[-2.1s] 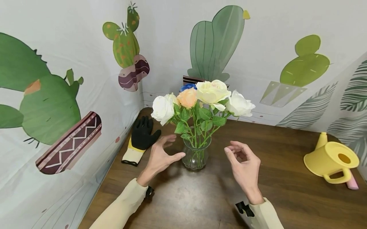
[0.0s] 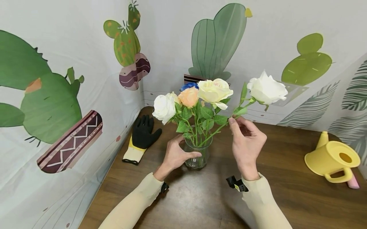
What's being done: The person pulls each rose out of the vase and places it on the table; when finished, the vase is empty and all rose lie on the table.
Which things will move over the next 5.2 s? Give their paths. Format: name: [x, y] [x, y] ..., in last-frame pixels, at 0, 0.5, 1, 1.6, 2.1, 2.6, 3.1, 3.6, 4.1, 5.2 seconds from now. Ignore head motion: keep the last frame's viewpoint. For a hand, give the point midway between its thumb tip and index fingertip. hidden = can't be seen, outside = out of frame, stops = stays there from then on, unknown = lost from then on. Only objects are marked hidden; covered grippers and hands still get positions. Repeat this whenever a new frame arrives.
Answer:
white rose: [266, 90] [294, 87] [341, 84] outside outside [331, 103] [291, 118] [274, 131] [269, 138] [268, 139]
right hand: [233, 118] [248, 116] [273, 113] [306, 115] [318, 126] [302, 135] [286, 146] [280, 156] [279, 162] [278, 157]

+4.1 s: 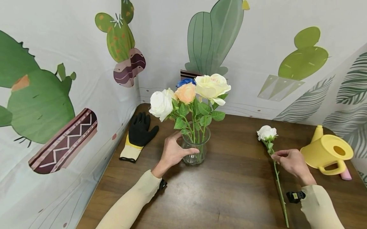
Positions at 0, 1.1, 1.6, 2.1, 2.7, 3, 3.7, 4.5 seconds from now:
large pale yellow rose: [213, 87] [213, 87] [213, 87] [213, 87] [213, 87] [213, 87] [213, 86] [224, 77]
right hand: [275, 156] [275, 152] [253, 140] [225, 138] [206, 126] [206, 124] [206, 123] [210, 118]

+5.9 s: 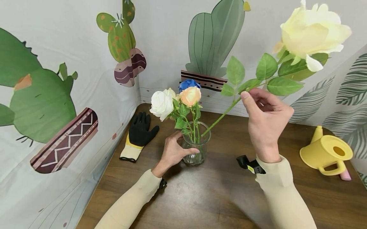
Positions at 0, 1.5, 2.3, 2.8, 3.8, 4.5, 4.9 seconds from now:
large pale yellow rose: [313, 35] [362, 42] [283, 95] [264, 113] [254, 129] [251, 134] [252, 133]
right hand: [247, 93] [301, 105] [272, 134] [265, 145] [260, 159] [259, 164] [259, 163]

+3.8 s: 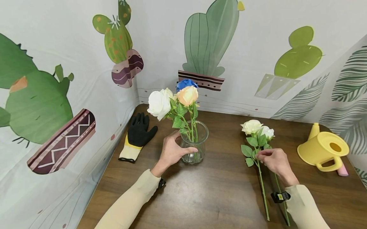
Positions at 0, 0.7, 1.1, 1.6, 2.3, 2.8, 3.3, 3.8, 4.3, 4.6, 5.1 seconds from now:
right hand: [258, 157] [258, 162] [258, 161] [259, 154] [247, 142] [241, 143] [234, 144] [224, 142] [215, 139] [210, 136] [204, 122]

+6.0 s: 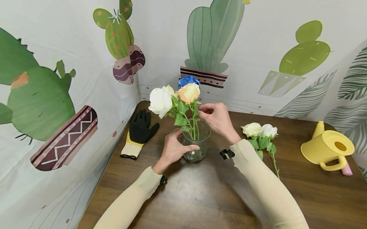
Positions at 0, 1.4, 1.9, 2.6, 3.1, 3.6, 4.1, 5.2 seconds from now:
white rose: [161, 101] [158, 106] [159, 105] [191, 68] [240, 35] [308, 16] [306, 24] [251, 90]
right hand: [199, 111] [187, 119] [186, 121] [200, 107] [224, 88] [259, 80] [270, 88] [254, 126]

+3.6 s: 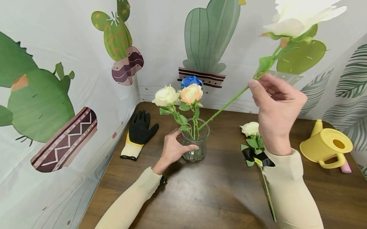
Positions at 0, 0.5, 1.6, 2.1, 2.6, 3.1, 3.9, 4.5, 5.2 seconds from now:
white rose: [301, 16] [299, 24] [248, 89] [238, 101] [234, 105] [230, 111] [226, 116] [230, 124] [234, 129]
right hand: [255, 79] [266, 87] [252, 125] [245, 133] [242, 136] [239, 140] [236, 144] [239, 148] [242, 153]

